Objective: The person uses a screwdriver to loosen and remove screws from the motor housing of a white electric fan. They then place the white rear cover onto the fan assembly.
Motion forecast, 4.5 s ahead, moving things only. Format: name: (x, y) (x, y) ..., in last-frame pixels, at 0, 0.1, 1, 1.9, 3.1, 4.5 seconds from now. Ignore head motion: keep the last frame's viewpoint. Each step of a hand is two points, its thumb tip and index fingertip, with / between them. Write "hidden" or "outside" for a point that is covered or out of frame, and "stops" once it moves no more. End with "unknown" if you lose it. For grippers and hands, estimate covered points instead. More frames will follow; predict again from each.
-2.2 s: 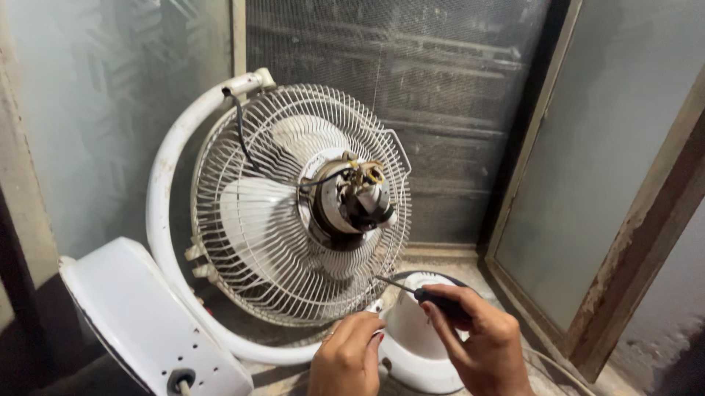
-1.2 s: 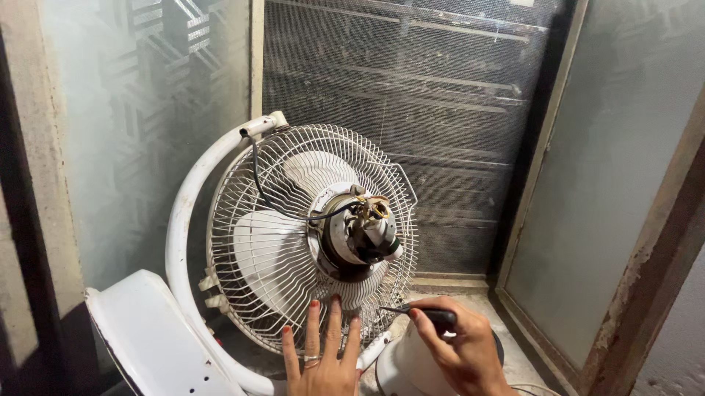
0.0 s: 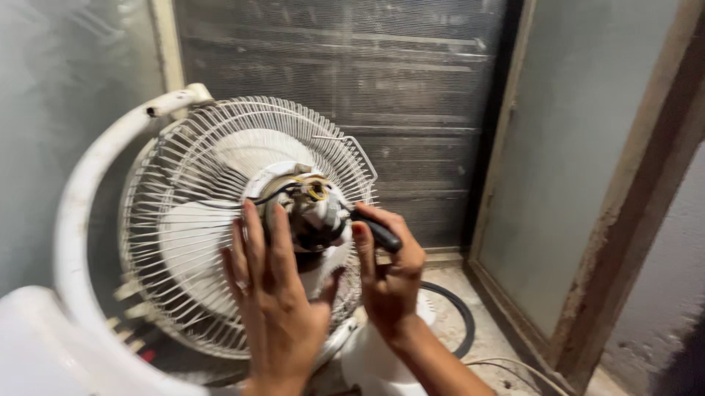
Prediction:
black-handled screwdriver: (363, 221) (364, 223) (380, 246) (369, 246) (373, 206) (378, 203)
left hand: (343, 275)/(277, 210) (340, 256)/(282, 185) (316, 275)/(308, 227) (314, 291)/(310, 249) (321, 243)/(270, 151) (292, 247)/(287, 151)
right hand: (358, 226)/(361, 209) (357, 224)/(359, 211) (373, 244)/(369, 227) (363, 248)/(359, 228) (365, 212)/(366, 192) (369, 206)/(365, 200)

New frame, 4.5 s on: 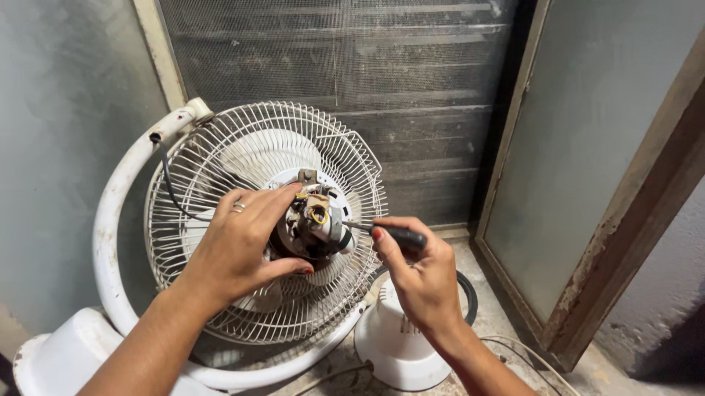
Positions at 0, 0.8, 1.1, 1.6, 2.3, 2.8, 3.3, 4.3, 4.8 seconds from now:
black-handled screwdriver: (384, 231) (398, 227) (386, 226) (386, 236) (383, 231) (382, 240) (391, 248) (408, 268) (377, 265)
left hand: (306, 273)/(295, 184) (308, 273)/(296, 185) (308, 271)/(294, 187) (306, 270)/(296, 187) (308, 273)/(302, 190) (305, 271)/(303, 189) (305, 267)/(304, 188) (307, 268)/(307, 192) (304, 265)/(307, 195)
right hand: (376, 236)/(373, 226) (396, 225)/(388, 222) (382, 229)/(375, 221) (383, 239)/(376, 230) (384, 236)/(369, 225) (382, 246)/(371, 233) (394, 248)/(380, 236) (413, 281)/(404, 256) (376, 277)/(374, 255)

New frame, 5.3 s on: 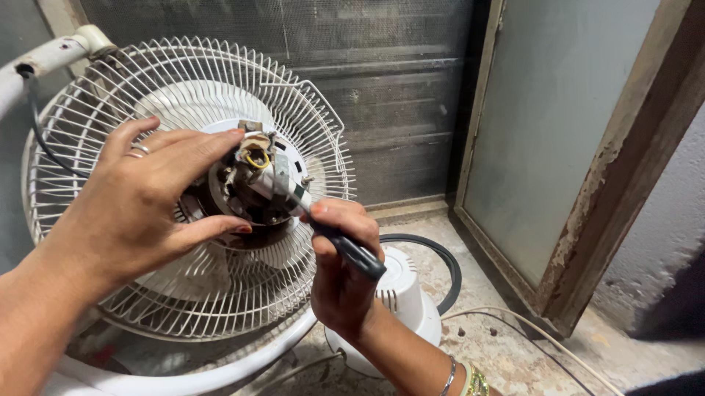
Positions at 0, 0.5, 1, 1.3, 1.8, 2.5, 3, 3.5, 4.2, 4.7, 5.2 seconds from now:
black-handled screwdriver: (328, 230) (309, 228) (312, 215) (303, 215) (322, 168) (319, 203) (312, 209) (302, 209) (349, 211) (348, 212) (343, 215)
left hand: (236, 230)/(235, 134) (235, 232)/(236, 137) (237, 238)/(237, 142) (235, 235)/(240, 140) (236, 229)/(243, 141) (230, 186)/(240, 162) (228, 172)/(229, 164) (247, 234)/(239, 124) (239, 231)/(238, 130) stops
right hand: (318, 242)/(319, 214) (292, 240)/(302, 207) (294, 229)/(300, 200) (286, 224)/(297, 195) (320, 173)/(310, 152) (311, 208)/(311, 182) (300, 217)/(304, 190) (286, 225)/(294, 196) (339, 213)/(339, 193) (342, 219)/(339, 198) (335, 220)/(333, 199)

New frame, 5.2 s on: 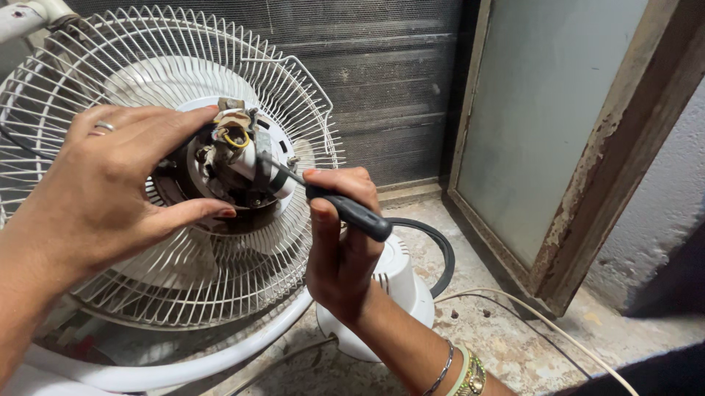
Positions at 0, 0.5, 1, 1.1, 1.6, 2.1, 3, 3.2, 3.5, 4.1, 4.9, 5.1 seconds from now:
black-handled screwdriver: (325, 197) (296, 212) (268, 238) (243, 229) (246, 210) (256, 216) (276, 225) (282, 221) (310, 202) (306, 205) (281, 222) (276, 225)
left hand: (220, 216)/(210, 111) (211, 226)/(207, 109) (193, 214)/(165, 110) (191, 213)/(165, 110) (194, 217)/(175, 114) (195, 218)/(178, 118) stops
right hand: (316, 201)/(314, 180) (269, 221)/(287, 188) (235, 260)/(245, 211) (226, 247)/(230, 207) (232, 218)/(238, 183) (234, 215)/(242, 185) (256, 217)/(261, 206) (261, 216)/(268, 201) (287, 202)/(298, 178) (282, 210)/(293, 189) (256, 211)/(265, 207) (252, 223)/(264, 208)

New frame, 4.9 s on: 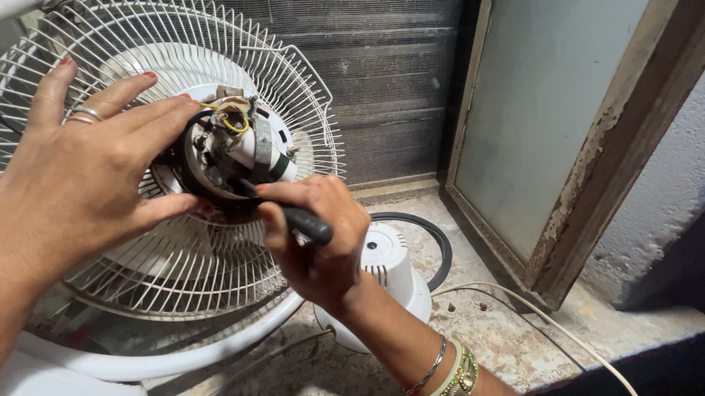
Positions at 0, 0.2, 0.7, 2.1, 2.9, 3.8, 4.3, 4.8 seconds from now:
black-handled screwdriver: (282, 211) (277, 215) (272, 213) (287, 221) (257, 237) (263, 242) (254, 239) (263, 239)
left hand: (197, 209)/(183, 105) (196, 208)/(182, 103) (185, 196)/(193, 106) (239, 199)/(245, 182) (231, 201)/(240, 176) (229, 216)/(244, 189) (224, 210)/(245, 182) (221, 207)/(247, 179)
right hand: (258, 200)/(266, 196) (253, 212)/(265, 197) (255, 216)/(265, 195) (253, 216)/(278, 196) (232, 235)/(253, 202) (236, 243)/(239, 225) (252, 244)/(234, 229) (241, 232)/(239, 215)

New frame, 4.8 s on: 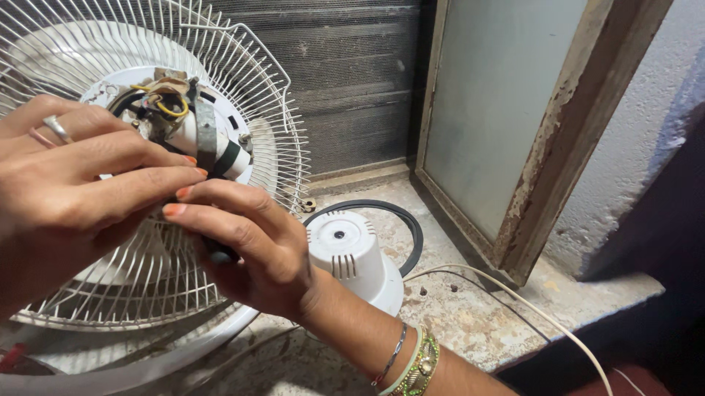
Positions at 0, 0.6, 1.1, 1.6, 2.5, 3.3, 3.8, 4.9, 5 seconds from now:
black-handled screwdriver: (211, 233) (205, 235) (212, 236) (212, 231) (210, 234) (204, 235) (198, 234) (195, 238) (179, 238)
right hand: (188, 227)/(178, 208) (193, 234)/(182, 213) (187, 232)/(185, 215) (181, 234)/(188, 210) (183, 230)/(192, 214) (169, 242)/(188, 215) (177, 236)/(196, 214) (167, 238)/(177, 220) (186, 231)/(172, 218)

